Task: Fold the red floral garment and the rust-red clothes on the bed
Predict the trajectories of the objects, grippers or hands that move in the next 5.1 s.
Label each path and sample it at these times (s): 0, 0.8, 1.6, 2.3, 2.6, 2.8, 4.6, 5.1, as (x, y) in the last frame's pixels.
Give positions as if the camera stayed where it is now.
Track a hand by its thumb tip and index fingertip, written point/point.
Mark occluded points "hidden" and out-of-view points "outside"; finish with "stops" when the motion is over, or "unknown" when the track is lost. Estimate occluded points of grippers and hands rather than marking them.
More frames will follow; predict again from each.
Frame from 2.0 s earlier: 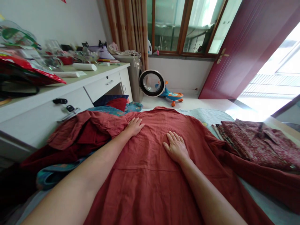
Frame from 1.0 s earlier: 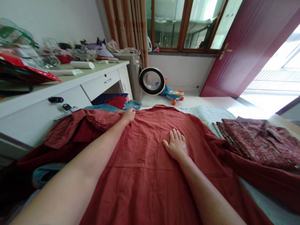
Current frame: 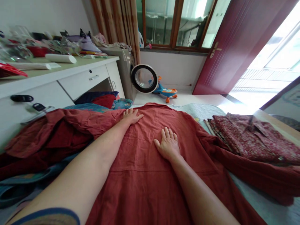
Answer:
rust-red long-sleeved shirt: (145, 156) (145, 156) (145, 156) (145, 156) (145, 156) (145, 156) hidden (146, 169)
left hand: (143, 115)/(137, 110) (130, 133)/(129, 125) (122, 145)/(119, 134) (153, 156)/(149, 143) (166, 173)/(164, 156) (171, 189)/(170, 166) (218, 216)/(203, 176) (218, 215)/(204, 176)
right hand: (155, 139)/(162, 130) (164, 136)/(169, 128) (165, 147)/(168, 135) (184, 147)/(186, 138) (194, 165)/(191, 155) (202, 174)/(199, 163) unknown

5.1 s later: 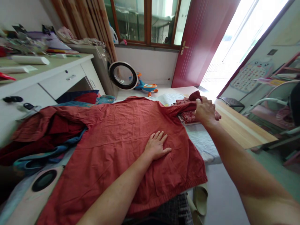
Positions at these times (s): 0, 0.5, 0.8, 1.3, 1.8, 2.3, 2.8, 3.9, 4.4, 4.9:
rust-red long-sleeved shirt: (130, 136) (130, 137) (130, 137) (132, 137) (133, 138) (134, 139) (135, 140) stops
left hand: (172, 149)/(167, 135) (172, 149)/(167, 135) (172, 149)/(167, 136) (172, 149)/(167, 136) (169, 148)/(167, 135) (161, 149)/(160, 139) unknown
right hand: (196, 108)/(196, 103) (183, 127)/(184, 126) (182, 133)/(184, 132) (184, 137)/(186, 136) (186, 137)/(187, 139) (188, 142)/(191, 139) (194, 144)/(195, 139) (202, 156)/(200, 148) (156, 156)/(156, 146) (156, 154)/(155, 145)

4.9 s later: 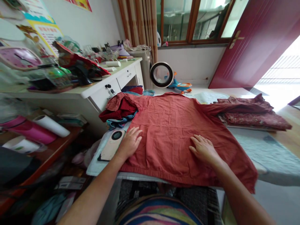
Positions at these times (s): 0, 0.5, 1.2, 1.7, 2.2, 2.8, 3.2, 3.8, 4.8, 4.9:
left hand: (140, 137)/(142, 131) (129, 134)/(133, 128) (149, 148)/(148, 134) (158, 137)/(157, 129) (167, 132)/(167, 127) (183, 133)/(181, 125) (191, 133)/(189, 125) (184, 117)/(183, 113) (189, 118)/(191, 115) (189, 114)/(189, 112)
right hand: (189, 144)/(189, 137) (166, 141)/(166, 133) (175, 143)/(178, 132) (181, 135)/(183, 127) (191, 133)/(196, 126) (221, 121)/(218, 120) (250, 109)/(250, 103) (193, 119)/(190, 119) (232, 154)/(236, 154) (232, 156)/(234, 152)

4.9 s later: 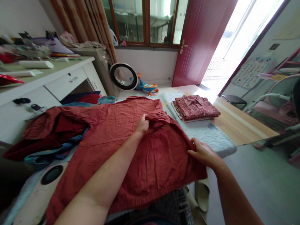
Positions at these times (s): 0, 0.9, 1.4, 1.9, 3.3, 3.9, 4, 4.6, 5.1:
rust-red long-sleeved shirt: (129, 137) (130, 137) (132, 133) stops
left hand: (151, 119)/(151, 116) (159, 123)/(159, 114) (160, 124)/(161, 119) (171, 121)/(170, 117) (169, 115)/(165, 109) (168, 113)/(165, 108) (167, 109)/(164, 106) unknown
right hand: (190, 150)/(191, 147) (167, 118)/(168, 119) (214, 87)/(215, 82) (218, 99)/(225, 93) (177, 99)/(178, 99) (179, 94)/(180, 94) (180, 95)/(180, 96) (182, 96)/(184, 97) (185, 93)/(185, 92)

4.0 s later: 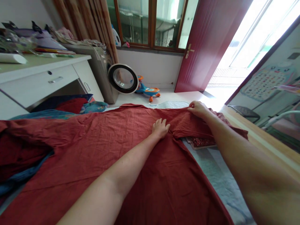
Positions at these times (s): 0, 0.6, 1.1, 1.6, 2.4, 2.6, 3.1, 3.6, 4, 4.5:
right hand: (189, 109)/(189, 109) (191, 110)/(195, 111) (197, 108)/(196, 105) (142, 126)/(146, 120) (141, 114)/(144, 111) (142, 112)/(146, 109) (141, 113)/(141, 111) (143, 113)/(145, 109) (157, 109)/(154, 109) (156, 110)/(155, 107)

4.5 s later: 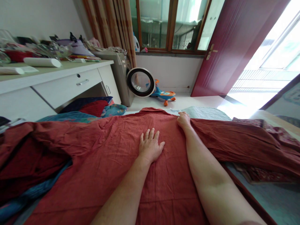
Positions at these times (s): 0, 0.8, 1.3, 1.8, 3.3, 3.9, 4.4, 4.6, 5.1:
right hand: (179, 117)/(177, 114) (171, 117)/(171, 114) (161, 120)/(165, 115) (175, 117)/(172, 117) (160, 120)/(165, 114) (172, 118)/(171, 118) (166, 119)/(164, 115) (163, 119)/(164, 114) (172, 116)/(172, 114)

